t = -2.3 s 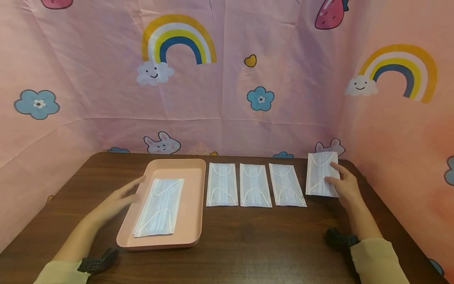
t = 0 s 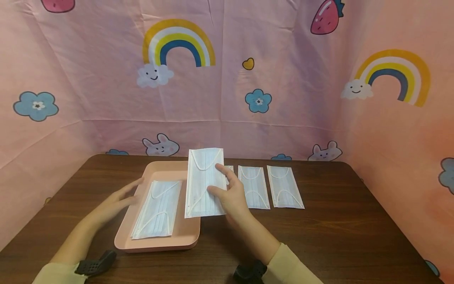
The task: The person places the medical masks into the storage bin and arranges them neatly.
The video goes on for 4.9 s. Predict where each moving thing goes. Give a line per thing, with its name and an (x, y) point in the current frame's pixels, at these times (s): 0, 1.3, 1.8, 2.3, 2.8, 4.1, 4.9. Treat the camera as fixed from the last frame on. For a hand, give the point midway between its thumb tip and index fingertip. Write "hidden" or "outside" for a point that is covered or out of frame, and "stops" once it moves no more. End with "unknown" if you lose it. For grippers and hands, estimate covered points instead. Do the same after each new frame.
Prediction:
light blue medical mask: (206, 182) (162, 195) (158, 206) stops
right hand: (205, 176) (160, 188) (155, 197) (155, 202) (158, 204) (182, 194) (238, 187)

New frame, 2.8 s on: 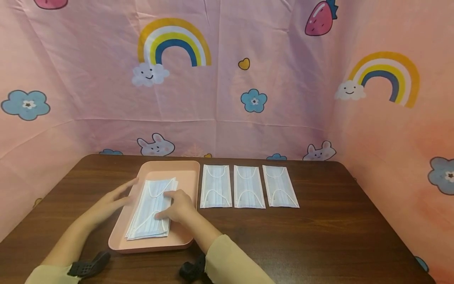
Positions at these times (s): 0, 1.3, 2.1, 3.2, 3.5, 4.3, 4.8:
right hand: (153, 205) (177, 194) (234, 187) (275, 176) (279, 179) (283, 179) (285, 179)

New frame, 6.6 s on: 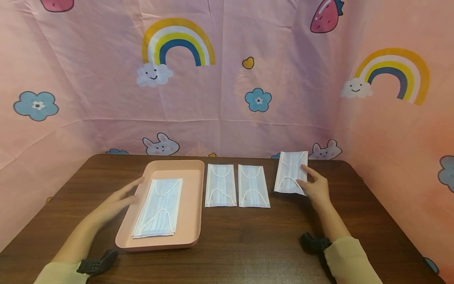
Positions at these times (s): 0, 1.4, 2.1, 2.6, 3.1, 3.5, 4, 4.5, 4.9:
light blue medical mask: (292, 173) (248, 178) (207, 178) (181, 184) (168, 188) (159, 193) (158, 200) (158, 204) (156, 207)
right hand: (292, 174) (247, 173) (207, 173) (182, 177) (167, 181) (158, 184) (157, 191) (159, 198) (160, 204)

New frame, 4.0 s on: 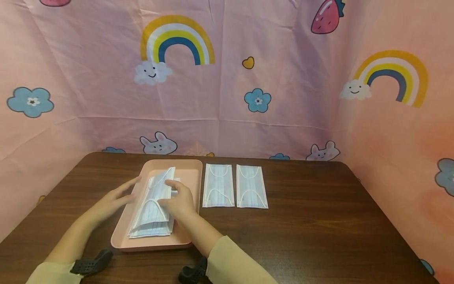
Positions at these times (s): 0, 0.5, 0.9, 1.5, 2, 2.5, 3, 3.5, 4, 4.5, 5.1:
right hand: (154, 191) (156, 198) (157, 204) (158, 199) (179, 184) (225, 172) (247, 169) (253, 175) (253, 177) stops

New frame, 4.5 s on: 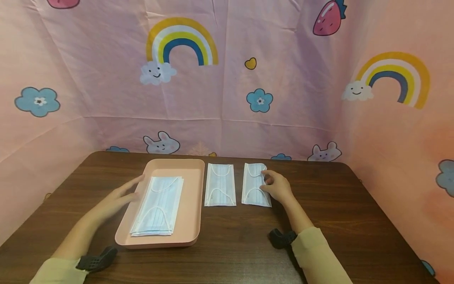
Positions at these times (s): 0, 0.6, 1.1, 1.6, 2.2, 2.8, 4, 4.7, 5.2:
light blue medical mask: (255, 185) (255, 186) (254, 187) (252, 180) (251, 170) (231, 168) (176, 189) (158, 196) (158, 202)
right hand: (255, 179) (254, 180) (253, 182) (249, 176) (249, 164) (229, 162) (175, 179) (157, 185) (157, 192)

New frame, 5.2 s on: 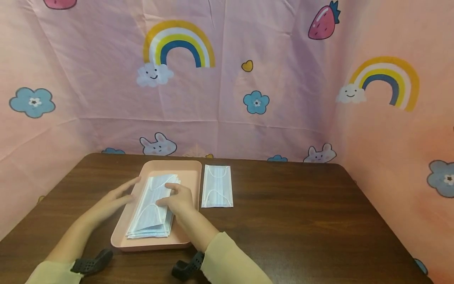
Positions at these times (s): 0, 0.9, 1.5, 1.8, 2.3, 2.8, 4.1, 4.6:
right hand: (153, 193) (157, 199) (157, 197) (159, 190) (185, 177) (213, 177) (221, 182) (223, 183)

